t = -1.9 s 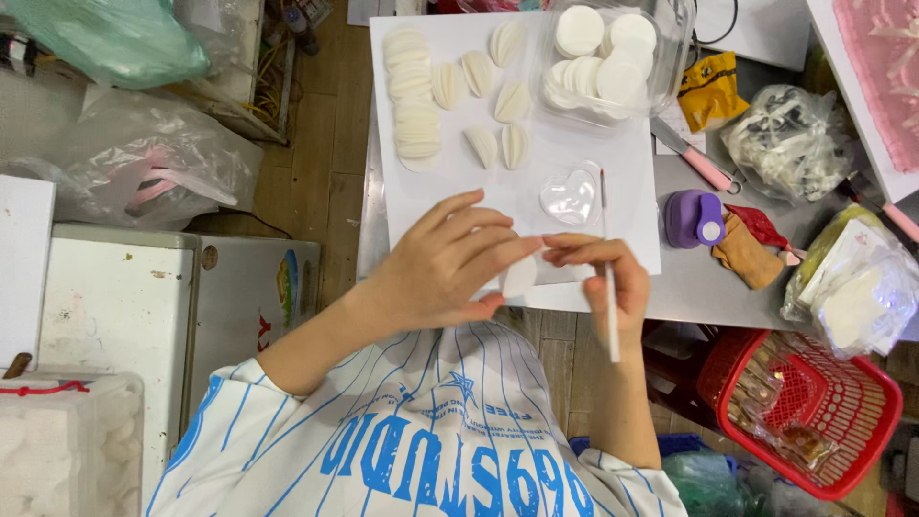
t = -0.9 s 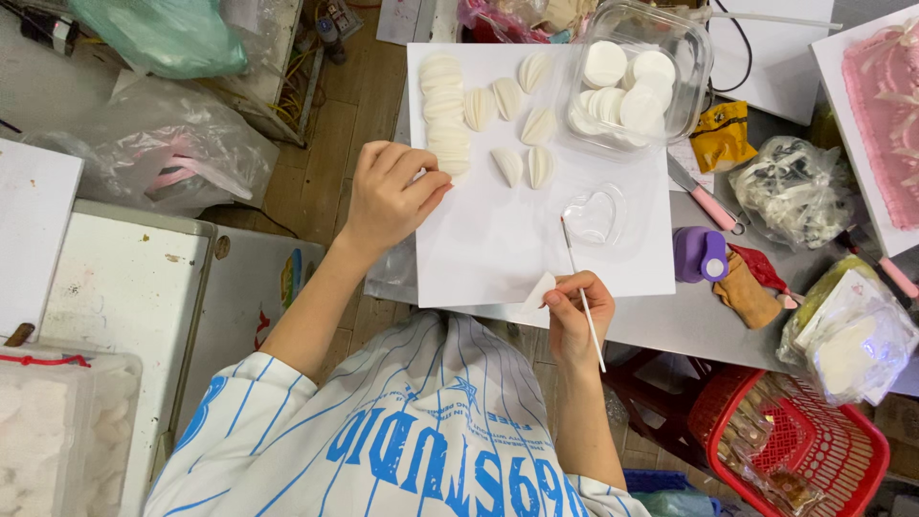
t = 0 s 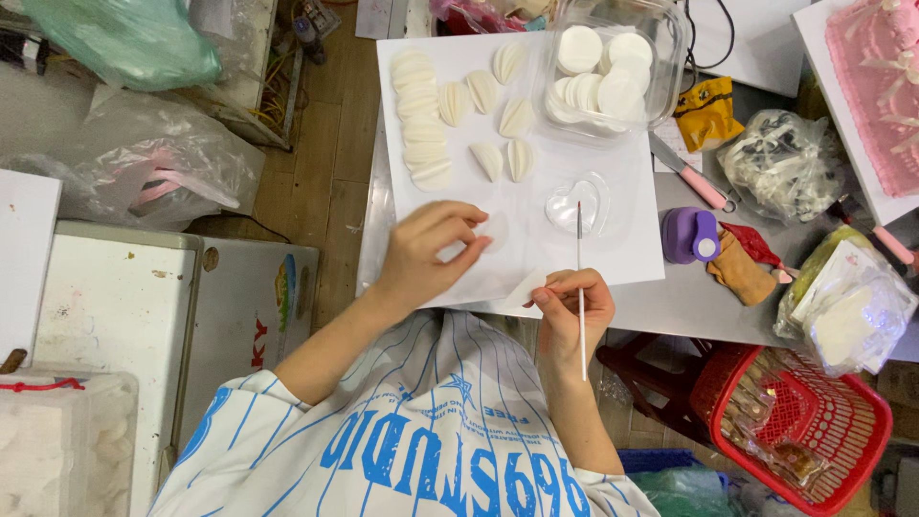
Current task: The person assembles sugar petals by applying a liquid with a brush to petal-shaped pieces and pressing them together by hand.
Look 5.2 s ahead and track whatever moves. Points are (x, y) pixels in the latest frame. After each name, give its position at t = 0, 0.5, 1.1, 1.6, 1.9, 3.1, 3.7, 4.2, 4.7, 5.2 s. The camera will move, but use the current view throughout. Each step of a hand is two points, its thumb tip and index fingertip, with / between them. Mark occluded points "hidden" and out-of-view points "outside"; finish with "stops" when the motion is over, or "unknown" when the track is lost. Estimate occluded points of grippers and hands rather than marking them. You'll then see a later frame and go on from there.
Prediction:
thin white paintbrush: (582, 292) (586, 293) (589, 295) (589, 299) (588, 298) (581, 306) (541, 288) (566, 241) stops
white layered sugar petal: (523, 293) (526, 279) (533, 282) (540, 283) (541, 284) (523, 297) (482, 295) (497, 242) (506, 216) (506, 216)
white folded sugar petal: (481, 230) (513, 275) (520, 278) (527, 279) (527, 279) hidden hidden hidden hidden hidden
left hand: (484, 238)/(465, 243) (506, 278)/(495, 287) (514, 287)/(501, 292) (517, 289)/(507, 294) (516, 288)/(507, 293) (513, 296)/(508, 265) (497, 298)/(491, 266) (442, 206)/(441, 180) (433, 202)/(436, 186) (434, 203)/(433, 187)
right hand: (537, 290)/(555, 292) (535, 281)/(553, 284) (538, 284)/(554, 288) (536, 287)/(552, 290) (534, 285)/(551, 291) (522, 310)/(543, 311) (496, 290)/(508, 283) (520, 241)/(532, 238) stops

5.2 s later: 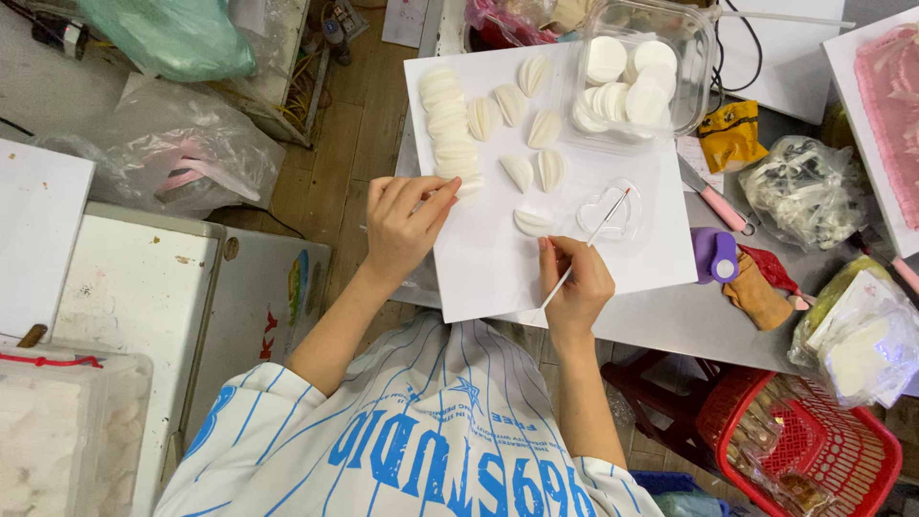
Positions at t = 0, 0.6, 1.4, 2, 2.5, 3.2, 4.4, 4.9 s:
thin white paintbrush: (586, 248) (575, 256) (584, 268) (584, 270) (584, 273) (585, 271) (581, 271) (578, 273)
white folded sugar petal: (470, 187) (470, 187) (528, 250) (525, 252) (530, 247) (532, 247) (529, 250) (523, 252)
thin translucent sugar petal: hidden hidden (475, 168) (472, 180) (484, 237) (474, 224) (473, 187) (479, 189)
left hand: (456, 198)/(456, 182) (452, 197)/(444, 198) (465, 180)/(469, 161) (471, 193)/(457, 189) (483, 221)/(490, 213) (474, 216)/(467, 194) (460, 195)/(453, 193) (456, 185)/(450, 188)
right hand: (544, 239)/(553, 242) (540, 241)/(548, 244) (546, 261)/(554, 247) (543, 257)/(550, 253) (548, 254)/(552, 250) (546, 257)/(553, 256) stops

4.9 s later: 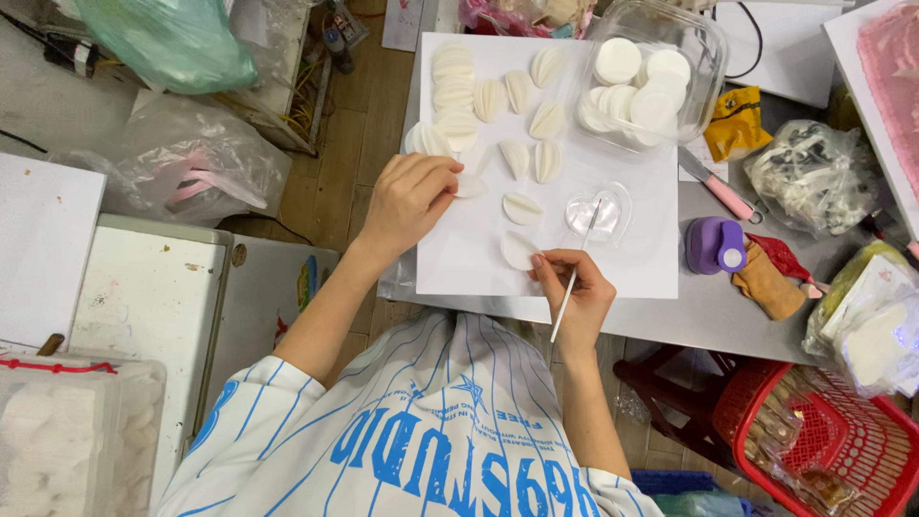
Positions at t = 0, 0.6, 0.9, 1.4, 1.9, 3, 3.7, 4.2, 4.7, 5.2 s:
thin white paintbrush: (576, 271) (576, 274) (573, 274) (577, 278) (579, 279) (592, 310) (594, 329) (690, 243) (662, 215) (687, 356)
white folded sugar petal: (518, 251) (520, 253) (517, 256) (513, 270) (526, 274) (546, 308) (543, 307) (528, 303) (516, 295) (550, 308)
white folded sugar petal: (452, 171) (441, 175) (443, 184) (491, 248) (525, 267) (556, 304) (559, 306) hidden hidden hidden
left hand: (452, 187)/(446, 190) (435, 179)/(427, 175) (432, 184)/(418, 181) (479, 242)/(482, 234) (514, 263)/(534, 244) (535, 336)/(544, 298) (527, 326)/(537, 294) (510, 308)/(527, 288) (493, 300)/(516, 283) (519, 295)/(551, 295)
right hand: (538, 259)/(543, 256) (537, 263)/(544, 260) (536, 265)/(542, 260) (534, 272)/(541, 265) (543, 279)/(546, 274) (551, 304)/(558, 297) (523, 330)/(544, 320) (662, 220)/(659, 224) (639, 202)/(641, 217) (661, 367)/(622, 330)

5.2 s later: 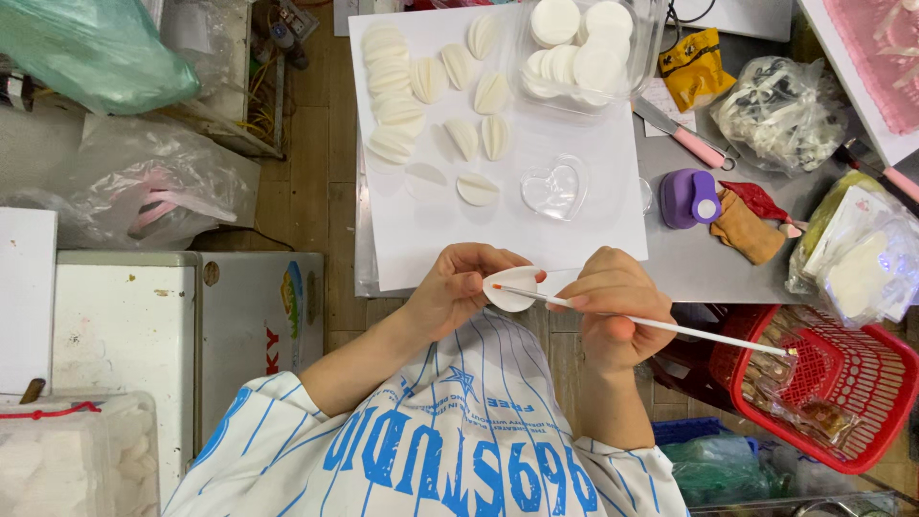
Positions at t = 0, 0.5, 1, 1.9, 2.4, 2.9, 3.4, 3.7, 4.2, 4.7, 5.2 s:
thin white paintbrush: (642, 320) (623, 316) (635, 235) (588, 266) (579, 271) (594, 268) (539, 290) (541, 288) (561, 216) (517, 165) (553, 262)
white layered sugar petal: (477, 188) (477, 188) (477, 188) (477, 188) (477, 188) (477, 188) (477, 188) (477, 188) (477, 188) (479, 192) (495, 257)
white folded sugar petal: (511, 289) (492, 278) (453, 274) (488, 262) (480, 268) (485, 266) (500, 314) (507, 312) (446, 275) (430, 282) (479, 301)
left hand: (476, 280)/(512, 275) (460, 270)/(495, 263) (433, 280)/(454, 260) (474, 277)/(487, 241) (476, 276)/(484, 239) (478, 280)/(484, 244) (492, 338)/(487, 303) (493, 334)/(497, 307) (433, 299)/(435, 252) (412, 301)/(418, 264) (457, 317)/(476, 266)
right hand: (614, 335)/(578, 302) (566, 301)/(559, 287) (605, 212)/(599, 205) (564, 261)/(543, 253) (558, 267)/(539, 267) (575, 265)/(550, 261) (513, 308)/(526, 297) (527, 306)/(530, 290) (504, 237)/(517, 218) (490, 184)/(491, 179) (507, 271)/(511, 257)

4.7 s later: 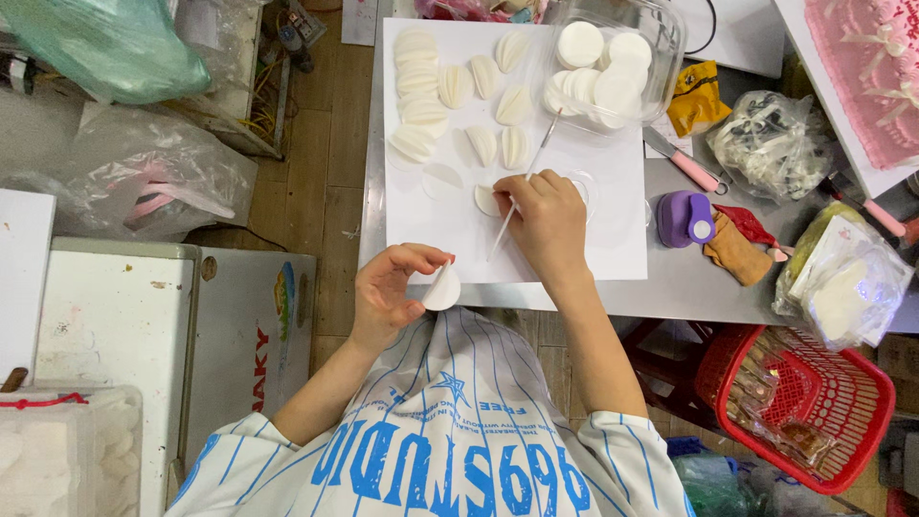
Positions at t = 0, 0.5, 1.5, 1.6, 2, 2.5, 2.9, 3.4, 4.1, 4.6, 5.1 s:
thin white paintbrush: (527, 177) (561, 272) (592, 326) (588, 324) (579, 322) (568, 289) (566, 280) (548, 281) (558, 277) (619, 255) (612, 294)
white layered sugar petal: (487, 201) (510, 266) (521, 297) (520, 296) (519, 296) (509, 284) (507, 277) (501, 278) (509, 284) (490, 264) (481, 258)
white folded sugar petal: (441, 289) (490, 308) (509, 286) (508, 286) (509, 286) (502, 281) (500, 274) (495, 276) (498, 285) (484, 265) (478, 258)
left hand: (424, 307)/(429, 270) (469, 323)/(487, 274) (488, 302)/(501, 273) (489, 303)/(501, 274) (493, 308)/(501, 276) (490, 278)/(496, 269) (497, 282)/(494, 258) (486, 273)/(481, 265) (493, 278)/(502, 267) (476, 256)/(483, 241) (471, 248)/(481, 237)
right hand: (499, 194)/(501, 189) (515, 280)/(520, 266) (530, 310)/(531, 297) (532, 309)/(530, 296) (532, 299)/(528, 293) (525, 281)/(525, 276) (524, 281)/(523, 270) (500, 290)/(513, 271) (524, 284)/(523, 263) (586, 236)/(591, 231) (604, 285)/(583, 262)

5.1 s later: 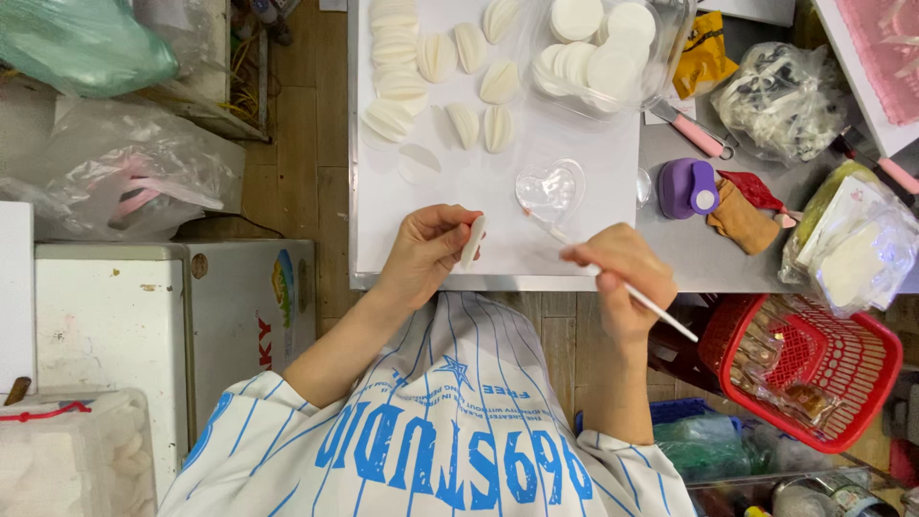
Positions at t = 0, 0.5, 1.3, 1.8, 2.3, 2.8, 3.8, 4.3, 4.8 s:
thin white paintbrush: (610, 276) (587, 289) (537, 274) (568, 251) (563, 252) (563, 253) (547, 254) (545, 255) (545, 262)
white layered sugar petal: (472, 241) (479, 250) (500, 307) (526, 250) (516, 245) (515, 245) (491, 238) (492, 239) (491, 249)
white folded sugar petal: (472, 241) (479, 250) (500, 307) (526, 250) (516, 245) (515, 245) (491, 238) (492, 239) (491, 249)
thin translucent sugar petal: (418, 162) (418, 162) (418, 162) (418, 162) (432, 202) (449, 206) (485, 237) (486, 236) (488, 248)
left hand: (464, 231)/(475, 219) (471, 234)/(483, 223) (503, 291)/(485, 273) (419, 166)/(410, 159) (434, 191)/(429, 182) (442, 203)/(437, 196) (476, 243)/(461, 252) (477, 247)/(464, 255) (486, 240)/(476, 227)
right hand: (601, 267)/(580, 243) (567, 287)/(551, 260) (502, 295)/(503, 285) (540, 254)/(551, 249) (530, 247)/(543, 245) (529, 247)/(543, 245) (507, 244)/(514, 237) (506, 243)/(515, 238) (508, 250)/(517, 247)

